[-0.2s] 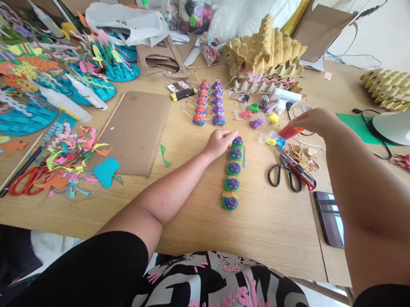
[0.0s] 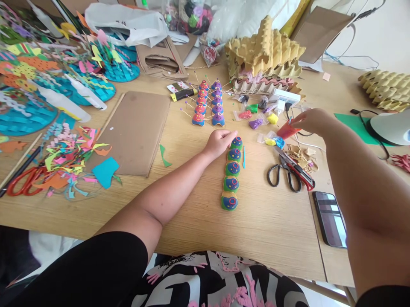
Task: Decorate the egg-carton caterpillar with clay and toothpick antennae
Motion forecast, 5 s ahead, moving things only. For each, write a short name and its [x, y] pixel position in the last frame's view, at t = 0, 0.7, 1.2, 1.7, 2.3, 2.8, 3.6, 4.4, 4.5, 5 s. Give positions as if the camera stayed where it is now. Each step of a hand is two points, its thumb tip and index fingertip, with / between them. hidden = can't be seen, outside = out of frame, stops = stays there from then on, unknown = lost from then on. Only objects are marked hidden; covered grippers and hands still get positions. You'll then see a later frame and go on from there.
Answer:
bunch of wooden toothpicks: hidden hidden hidden hidden hidden hidden hidden [297, 116] [298, 114] [313, 99]
right hand: [291, 126]/[292, 126] [295, 125]/[296, 127] [289, 125]/[289, 124] [288, 125]/[293, 126] [288, 125]/[294, 127] [287, 126]/[291, 126] [287, 123]/[288, 123] [296, 115]/[295, 114] [298, 113]/[297, 112] [323, 100]/[323, 100]

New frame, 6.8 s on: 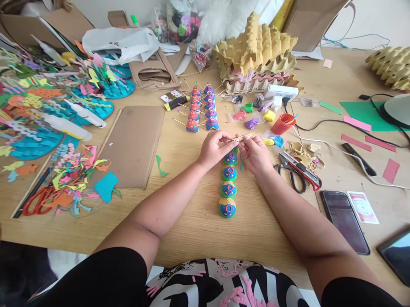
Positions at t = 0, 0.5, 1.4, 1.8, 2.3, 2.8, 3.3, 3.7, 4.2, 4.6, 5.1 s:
bunch of wooden toothpicks: [240, 139] [239, 137] [238, 140] [238, 141] [239, 142] [240, 142] [261, 133] [244, 139] [242, 138] [260, 132] [301, 128]
left hand: [238, 142]/[230, 143] [235, 138]/[232, 146] [235, 137]/[228, 149] [233, 137]/[227, 149] [234, 138]/[226, 151] [235, 138]/[227, 151] [228, 134]/[225, 147] [225, 131]/[224, 141] [227, 133]/[225, 143] [223, 130]/[220, 142] [224, 130]/[221, 142]
right hand: [243, 134]/[246, 136] [242, 136]/[243, 136] [240, 137]/[242, 135] [242, 137]/[244, 137] [244, 136]/[244, 141] [245, 134]/[245, 140] [260, 128]/[259, 134] [244, 134]/[243, 139] [240, 137]/[237, 141] [262, 129]/[262, 133] [307, 128]/[309, 132]

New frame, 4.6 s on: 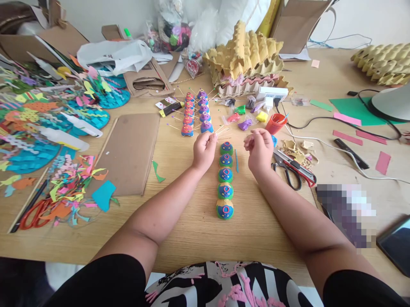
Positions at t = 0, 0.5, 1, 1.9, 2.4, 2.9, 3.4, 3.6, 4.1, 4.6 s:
bunch of wooden toothpicks: [252, 133] [292, 127] [237, 141] [234, 142] [234, 142] [239, 140] [239, 140] [247, 135] [242, 141] [251, 138]
few wooden toothpicks: [222, 131] [223, 131] [224, 133] [224, 132] [223, 133] [225, 136] [226, 137] [224, 136] [232, 146] [208, 131]
left hand: [216, 133]/[215, 145] [217, 133]/[216, 144] [219, 135]/[216, 145] [221, 136]/[217, 146] [219, 134]/[216, 145] [220, 135]/[217, 147] [222, 136]/[216, 149] [219, 135]/[215, 147] [231, 144]/[228, 154] [205, 136]/[206, 130]
right hand: [254, 130]/[254, 134] [298, 127]/[300, 130] [233, 138]/[235, 142] [231, 139]/[232, 145] [230, 142]/[231, 142] [232, 143]/[231, 143] [235, 142]/[233, 143] [243, 138]/[239, 139] [235, 141]/[237, 153] [244, 135]/[246, 150]

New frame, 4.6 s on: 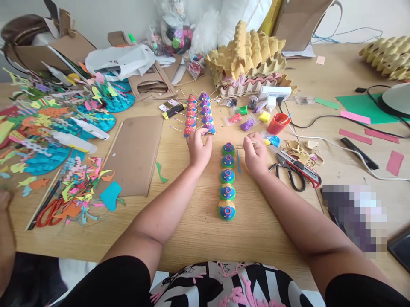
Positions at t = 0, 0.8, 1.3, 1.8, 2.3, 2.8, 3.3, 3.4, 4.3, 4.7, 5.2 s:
few wooden toothpicks: [209, 133] [209, 139] [215, 143] stops
left hand: [207, 137]/[208, 131] [204, 145]/[207, 139] [211, 144]/[211, 139] [209, 143]/[205, 139] [209, 142]/[210, 143] [189, 135]/[188, 133] [195, 135]/[195, 130] [194, 135]/[194, 130] [193, 133]/[192, 132] [191, 131]/[190, 132] [198, 143]/[199, 145]
right hand: [245, 136]/[248, 151] [244, 136]/[247, 152] [243, 136]/[246, 152] [245, 136]/[246, 151] [244, 136]/[245, 151] [241, 138]/[242, 151] stops

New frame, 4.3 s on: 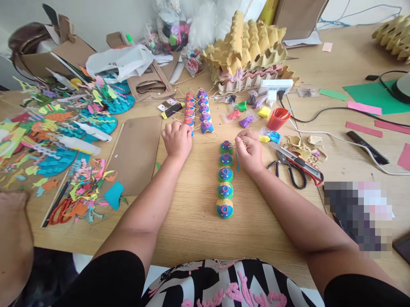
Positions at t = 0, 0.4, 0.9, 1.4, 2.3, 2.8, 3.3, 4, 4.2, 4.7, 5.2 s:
bunch of wooden toothpicks: [245, 140] [245, 140] [245, 140] [245, 140] [231, 142] [232, 140] [231, 140] [233, 135] [233, 133] [236, 140] [239, 137]
left hand: [191, 132]/[190, 132] [189, 130]/[188, 131] [196, 142]/[197, 144] [193, 136]/[193, 136] [228, 146]/[227, 154] [220, 142]/[219, 147] [222, 143]/[221, 146] [217, 141]/[218, 146] [218, 142]/[219, 147] [227, 150]/[230, 152] [222, 143]/[226, 149]
right hand: [236, 137]/[236, 148] [236, 136]/[236, 148] [236, 136]/[237, 149] [236, 136]/[238, 149] [229, 143]/[227, 153] [231, 141]/[233, 142] [233, 140]/[234, 142] unknown

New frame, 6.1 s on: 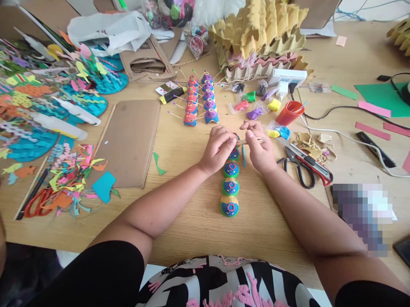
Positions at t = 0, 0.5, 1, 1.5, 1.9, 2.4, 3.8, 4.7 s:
bunch of wooden toothpicks: [254, 136] [254, 136] [248, 135] [245, 131] [253, 128] stops
left hand: [237, 139]/[236, 145] [239, 139]/[236, 144] [236, 138]/[236, 144] [229, 133]/[229, 138] [209, 120]/[211, 128] [207, 121]/[211, 128] [216, 138]/[214, 139] [211, 135]/[209, 137]
right hand: [247, 132]/[246, 146] [245, 132]/[246, 146] [240, 139]/[239, 143] [247, 132]/[246, 134] [253, 127]/[247, 132] [246, 129]/[242, 128] [249, 124]/[245, 132] [248, 124]/[245, 134]

